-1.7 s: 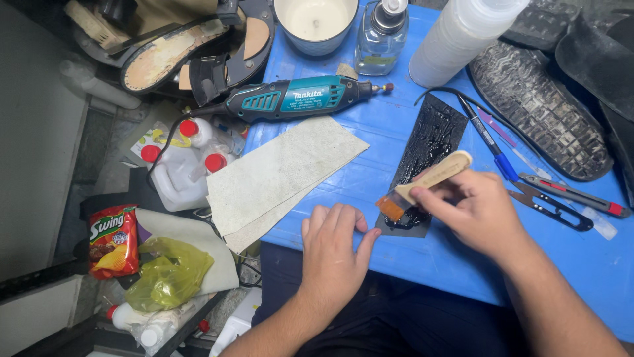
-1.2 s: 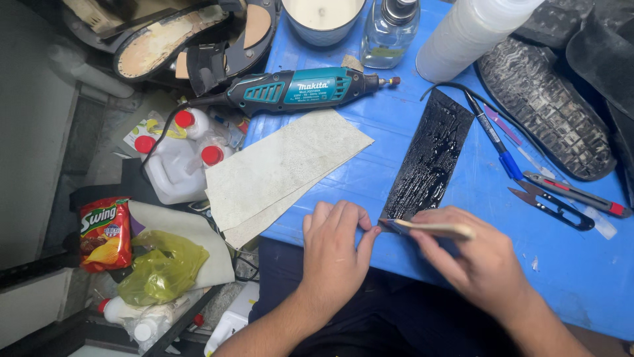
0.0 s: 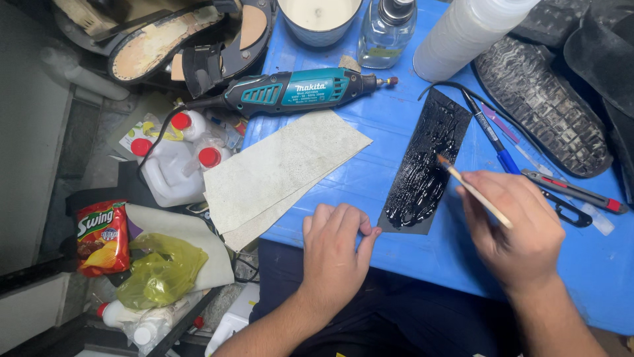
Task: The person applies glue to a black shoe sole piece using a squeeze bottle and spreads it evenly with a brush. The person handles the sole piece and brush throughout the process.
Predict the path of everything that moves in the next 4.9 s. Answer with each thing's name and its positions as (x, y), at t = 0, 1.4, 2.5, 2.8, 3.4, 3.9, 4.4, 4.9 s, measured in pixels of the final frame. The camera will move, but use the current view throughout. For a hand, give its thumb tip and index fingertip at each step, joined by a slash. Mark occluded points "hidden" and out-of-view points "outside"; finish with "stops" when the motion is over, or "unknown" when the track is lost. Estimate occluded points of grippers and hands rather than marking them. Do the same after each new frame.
wooden-handled brush with orange bristles: (474, 190) (422, 238) (422, 247) (434, 239) (415, 269) (459, 252) (457, 246) (489, 205)
left hand: (377, 232)/(365, 230) (395, 175)/(381, 160) (403, 175)/(393, 155) (402, 175)/(392, 157) stops
right hand: (461, 185)/(469, 176) (422, 247)/(419, 222) (420, 257)/(414, 235) (431, 254)/(422, 230) (408, 271)/(403, 249) (445, 250)/(447, 235) (451, 252)/(448, 236) (474, 212)/(478, 195)

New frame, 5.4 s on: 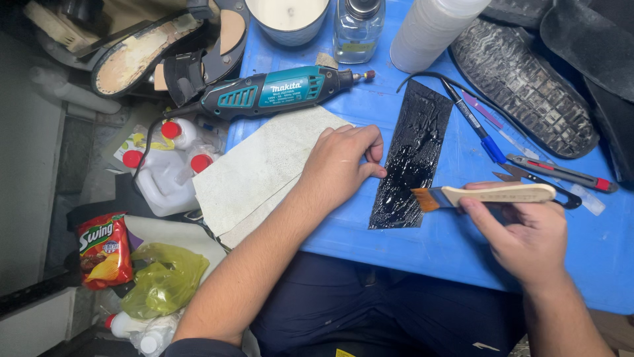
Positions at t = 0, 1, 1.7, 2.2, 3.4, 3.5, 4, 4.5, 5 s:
wooden-handled brush with orange bristles: (481, 195) (471, 182) (444, 146) (456, 163) (495, 109) (523, 113) (464, 188) (501, 203) (470, 221)
right hand: (469, 202)/(473, 187) (463, 199)/(457, 181) (445, 162)/(445, 133) (461, 179)/(453, 147) (485, 120)/(511, 98) (499, 119)/(535, 105) (445, 188)/(482, 178) (477, 206)/(516, 188) (450, 225)/(482, 206)

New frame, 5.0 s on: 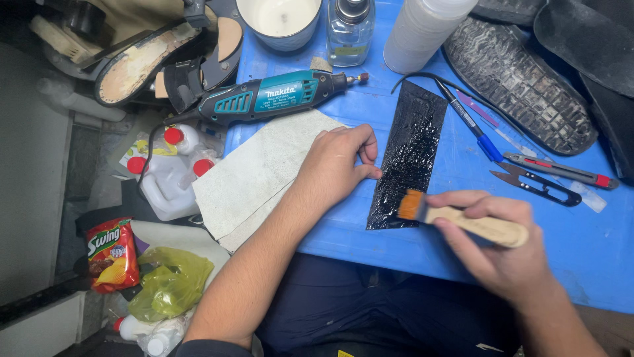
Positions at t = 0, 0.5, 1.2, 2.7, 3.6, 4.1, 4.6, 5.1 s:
wooden-handled brush with orange bristles: (463, 221) (428, 224) (473, 225) (436, 179) (462, 172) (475, 173) (522, 166) (523, 152)
flat black shoe sole piece: (407, 157) (407, 157) (407, 157) (407, 157) (405, 158) (417, 158) stops
left hand: (381, 173)/(367, 156) (380, 175)/(365, 156) (379, 175)/(367, 158) (363, 220)/(360, 202) (373, 258)/(373, 212) (411, 236)/(377, 192) (480, 221)/(417, 151) (474, 200)/(419, 130)
right hand: (443, 225)/(474, 206) (417, 236)/(437, 219) (454, 225)/(475, 209) (425, 187)/(448, 166) (451, 176)/(481, 156) (466, 179)/(492, 161) (513, 169)/(550, 152) (515, 151)/(550, 139)

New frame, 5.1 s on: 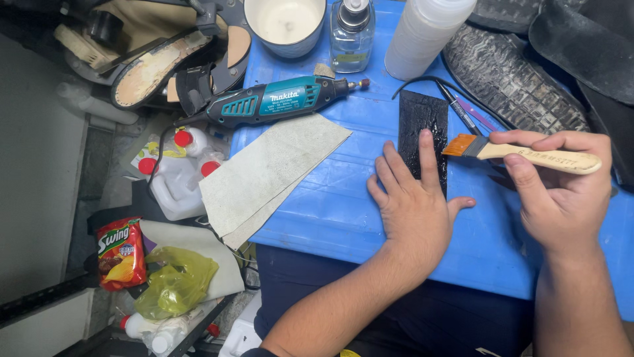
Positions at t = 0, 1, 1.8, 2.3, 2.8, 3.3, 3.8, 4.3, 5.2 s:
wooden-handled brush with orange bristles: (520, 155) (518, 154) (532, 204) (525, 191) (486, 146) (478, 120) (479, 108) (515, 130) (476, 116)
left hand: (474, 203)/(419, 133) (328, 182)/(332, 170) (328, 185)/(332, 176) (327, 188)/(333, 176) (330, 188)/(334, 176) (327, 188)/(334, 176) (324, 189)/(333, 177) stops
right hand: (513, 154)/(546, 142) (521, 157)/(539, 143) (532, 203)/(547, 189) (521, 192)/(541, 182) (492, 147)/(506, 134) (480, 121)/(497, 113) (483, 108)/(504, 91) (515, 124)/(536, 119) (474, 112)/(498, 101)

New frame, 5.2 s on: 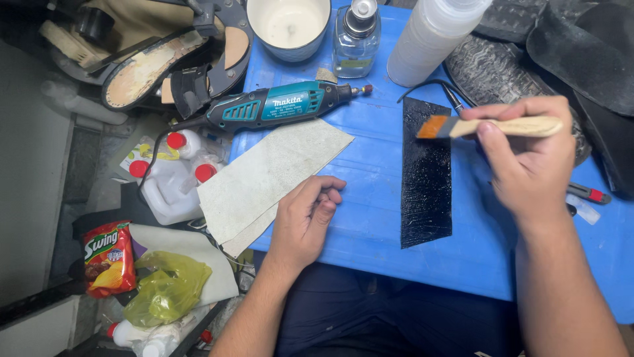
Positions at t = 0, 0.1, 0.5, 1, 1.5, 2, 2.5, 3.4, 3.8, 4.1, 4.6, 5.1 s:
wooden-handled brush with orange bristles: (487, 128) (466, 109) (450, 149) (437, 163) (495, 174) (547, 199) (490, 197) (521, 199) (522, 208) (488, 206) (549, 210) (527, 224)
flat black shoe sole piece: (426, 172) (426, 172) (426, 172) (426, 172) (426, 172) (426, 172) (426, 172) (443, 187) (447, 184) (437, 184) (438, 185) (429, 194)
left hand: (336, 200)/(342, 186) (337, 199)/(341, 186) (340, 198)/(343, 185) (337, 200)/(341, 187) (341, 199)/(343, 186) (343, 200)/(343, 187) (390, 204)/(387, 183) (494, 167)/(480, 157) (483, 152)/(484, 150) (483, 178)/(459, 165) (488, 181)/(464, 165) (480, 206)/(460, 170)
right hand: (486, 124)/(511, 114) (466, 111)/(489, 100) (443, 144)/(465, 139) (429, 165)/(451, 163) (498, 171)/(507, 159) (543, 193)/(557, 191) (489, 200)/(499, 189) (518, 197)/(533, 194) (521, 205)/(532, 195) (487, 206)/(492, 196) (548, 205)/(554, 199) (526, 223)/(532, 215)

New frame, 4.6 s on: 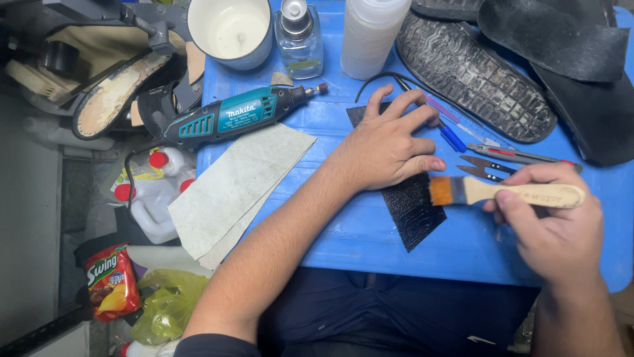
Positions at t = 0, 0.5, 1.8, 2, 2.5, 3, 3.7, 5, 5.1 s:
wooden-handled brush with orange bristles: (505, 193) (490, 209) (474, 205) (523, 189) (489, 214) (515, 200) (475, 208) (490, 229) (477, 233)
flat black shoe sole piece: (399, 178) (391, 189) (390, 189) (392, 188) (393, 190) (393, 187) (394, 189) (387, 181) (376, 181)
left hand: (442, 170)/(424, 155) (437, 196)/(418, 160) (372, 225)/(412, 166) (372, 224)/(412, 167) (372, 225)/(413, 168) (371, 223)/(410, 166) (372, 221)/(412, 166) (361, 195)/(341, 188) (361, 194)/(343, 189)
right hand: (504, 188)/(510, 181) (489, 208)/(495, 199) (481, 208)/(480, 198) (520, 187)/(520, 183) (500, 220)/(496, 211) (518, 197)/(524, 188) (481, 207)/(479, 198) (499, 217)/(492, 217) (488, 220)/(480, 219)

